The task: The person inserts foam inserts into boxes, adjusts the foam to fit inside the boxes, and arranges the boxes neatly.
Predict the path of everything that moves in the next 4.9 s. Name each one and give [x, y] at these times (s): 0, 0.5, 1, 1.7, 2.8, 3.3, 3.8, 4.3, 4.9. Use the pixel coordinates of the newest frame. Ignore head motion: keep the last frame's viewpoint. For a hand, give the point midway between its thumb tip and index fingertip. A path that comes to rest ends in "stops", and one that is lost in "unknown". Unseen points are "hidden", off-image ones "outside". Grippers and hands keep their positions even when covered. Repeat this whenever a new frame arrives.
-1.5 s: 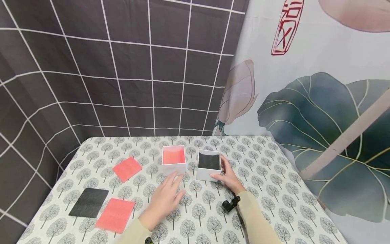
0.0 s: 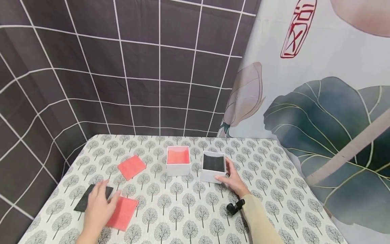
black foam square: [85, 199] [100, 194] [100, 194] [102, 193] [130, 182] [145, 182] [157, 180] [175, 177] [189, 172]
left hand: [114, 187] [102, 191] [104, 193] [104, 193] [132, 181] [149, 181] [162, 180] [179, 178] [193, 174]

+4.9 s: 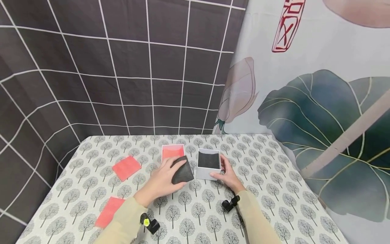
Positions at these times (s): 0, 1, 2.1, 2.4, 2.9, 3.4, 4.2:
black foam square: [182, 170] [200, 163] [212, 160] stops
left hand: [188, 172] [206, 165] [218, 161] [217, 159] [217, 161] [217, 161] [207, 156]

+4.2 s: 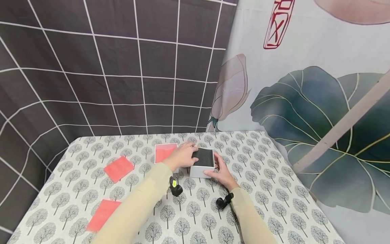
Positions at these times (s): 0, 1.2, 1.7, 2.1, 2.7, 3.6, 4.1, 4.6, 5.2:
red foam square: [103, 215] [103, 215] [103, 215] [103, 215] [103, 215] [103, 215] [106, 220] [105, 222] [104, 224]
left hand: [200, 155] [200, 158] [197, 161] [190, 163] [169, 170] [128, 195] [115, 216] [112, 220] [112, 221]
right hand: [211, 162] [211, 162] [214, 163] [216, 167] [210, 172] [176, 170] [178, 165] [177, 158] [175, 155]

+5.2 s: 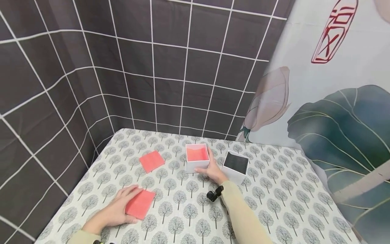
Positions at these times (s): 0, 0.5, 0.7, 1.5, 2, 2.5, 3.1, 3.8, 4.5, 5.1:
red foam square: [140, 204] [139, 204] [140, 203] [148, 188] [154, 180] [167, 170] [178, 163] [189, 157] [194, 157] [195, 156]
left hand: [142, 206] [141, 205] [141, 206] [152, 190] [159, 182] [172, 172] [182, 164] [193, 159] [198, 158] [199, 156]

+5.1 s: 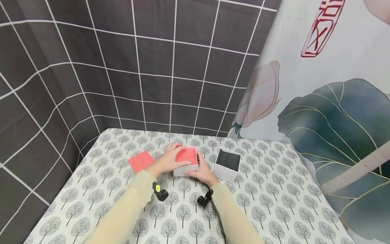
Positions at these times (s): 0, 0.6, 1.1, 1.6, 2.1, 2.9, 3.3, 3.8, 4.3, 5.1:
red foam square: [141, 162] [141, 162] [141, 162] [141, 162] [141, 162] [141, 162] [146, 160] [146, 161] [145, 162] [149, 160]
left hand: [190, 155] [190, 153] [177, 151] [179, 153] [180, 154] [164, 150] [153, 157] [146, 161] [146, 162] [152, 157]

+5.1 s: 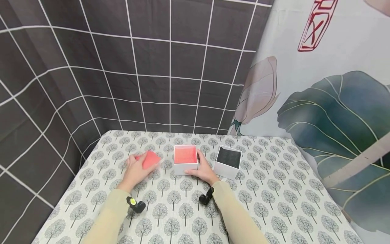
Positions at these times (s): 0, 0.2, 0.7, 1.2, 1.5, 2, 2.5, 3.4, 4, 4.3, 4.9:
red foam square: [150, 160] [152, 159] [159, 155] [171, 154] [176, 154] [184, 153] stops
left hand: [153, 157] [156, 155] [163, 152] [175, 152] [181, 152] [188, 152] [192, 154] [193, 155] [194, 155] [192, 153] [182, 152]

